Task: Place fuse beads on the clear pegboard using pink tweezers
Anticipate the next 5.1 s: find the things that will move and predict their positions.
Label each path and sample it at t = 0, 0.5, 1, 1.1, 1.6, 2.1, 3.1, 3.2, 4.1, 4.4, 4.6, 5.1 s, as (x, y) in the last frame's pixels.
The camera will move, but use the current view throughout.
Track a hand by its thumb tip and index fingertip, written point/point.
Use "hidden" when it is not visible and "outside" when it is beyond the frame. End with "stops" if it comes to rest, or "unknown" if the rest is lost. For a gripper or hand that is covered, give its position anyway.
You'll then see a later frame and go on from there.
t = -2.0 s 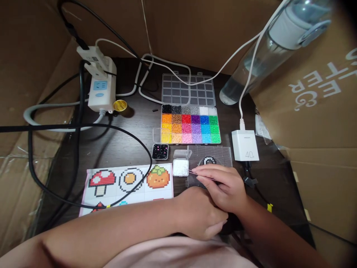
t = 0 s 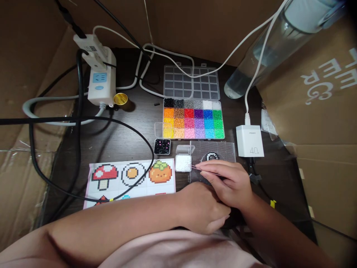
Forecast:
pink tweezers: (206, 171) (206, 174) (205, 176) (205, 176) (206, 175) (246, 162) (239, 163) (239, 163) (240, 165) (207, 171) stops
right hand: (205, 171)/(197, 171) (203, 174)/(196, 175) (203, 175)/(195, 177) (203, 175)/(195, 176) (203, 174)/(195, 176) (238, 161)/(236, 158) (232, 161)/(227, 159) (233, 161)/(228, 159) (233, 166)/(230, 160) (206, 171)/(198, 171) (205, 172)/(196, 172) (205, 173)/(197, 175)

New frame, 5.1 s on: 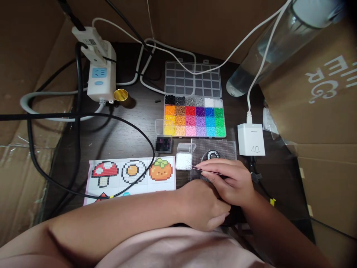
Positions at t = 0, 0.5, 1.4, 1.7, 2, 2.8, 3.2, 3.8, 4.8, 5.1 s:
pink tweezers: (207, 171) (207, 170) (243, 163) (240, 163) (238, 160) (203, 144) (203, 144) (209, 142) (235, 164) (235, 165)
right hand: (206, 171)/(198, 173) (205, 171)/(198, 173) (237, 164)/(235, 159) (235, 163)/(231, 158) (232, 158)/(227, 154) (198, 142)/(192, 142) (198, 142)/(191, 143) (206, 140)/(198, 140) (230, 164)/(224, 159) (229, 164)/(225, 161)

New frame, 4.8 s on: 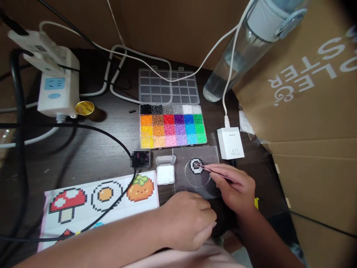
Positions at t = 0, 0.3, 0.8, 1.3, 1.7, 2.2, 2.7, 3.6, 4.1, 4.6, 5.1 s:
pink tweezers: (218, 173) (217, 174) (218, 173) (221, 170) (220, 170) (219, 170) (220, 170) (189, 186) (189, 185) stops
left hand: (214, 226)/(205, 227) (215, 225)/(205, 227) (214, 225)/(205, 226) (214, 224)/(206, 227) (214, 225)/(205, 227) (214, 225)/(205, 227) (214, 225)/(206, 227) (211, 230)/(201, 233) stops
right hand: (213, 173)/(206, 170) (213, 173)/(207, 171) (213, 173)/(208, 169) (218, 171)/(214, 167) (218, 170)/(213, 166) (216, 169)/(211, 165) (216, 169)/(211, 165) (188, 186)/(178, 190) (188, 185)/(180, 189) stops

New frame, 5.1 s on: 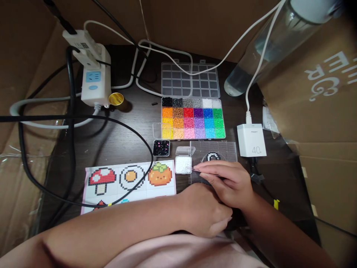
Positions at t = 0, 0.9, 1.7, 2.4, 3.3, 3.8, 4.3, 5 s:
pink tweezers: (206, 172) (206, 173) (206, 173) (247, 166) (239, 164) stops
right hand: (204, 172)/(197, 175) (204, 172)/(196, 174) (204, 172)/(194, 175) (240, 165)/(237, 161) (234, 162)/(230, 159) stops

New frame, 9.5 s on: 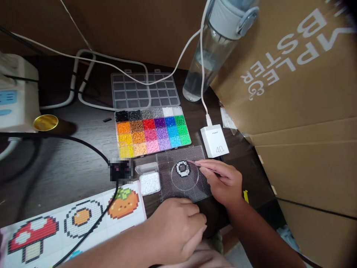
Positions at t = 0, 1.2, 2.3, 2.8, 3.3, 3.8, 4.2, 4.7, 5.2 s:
pink tweezers: (208, 168) (208, 169) (193, 196) (179, 196) (174, 199) stops
left hand: (204, 227)/(198, 234) (205, 228)/(200, 233) (204, 231)/(199, 231) stops
right hand: (203, 167)/(196, 167) (203, 169)/(198, 166) (193, 199)/(186, 198) (181, 199)/(168, 196) (175, 198)/(163, 202) (176, 198)/(163, 203) (177, 198)/(163, 204) (176, 198)/(163, 203) (178, 199)/(165, 201)

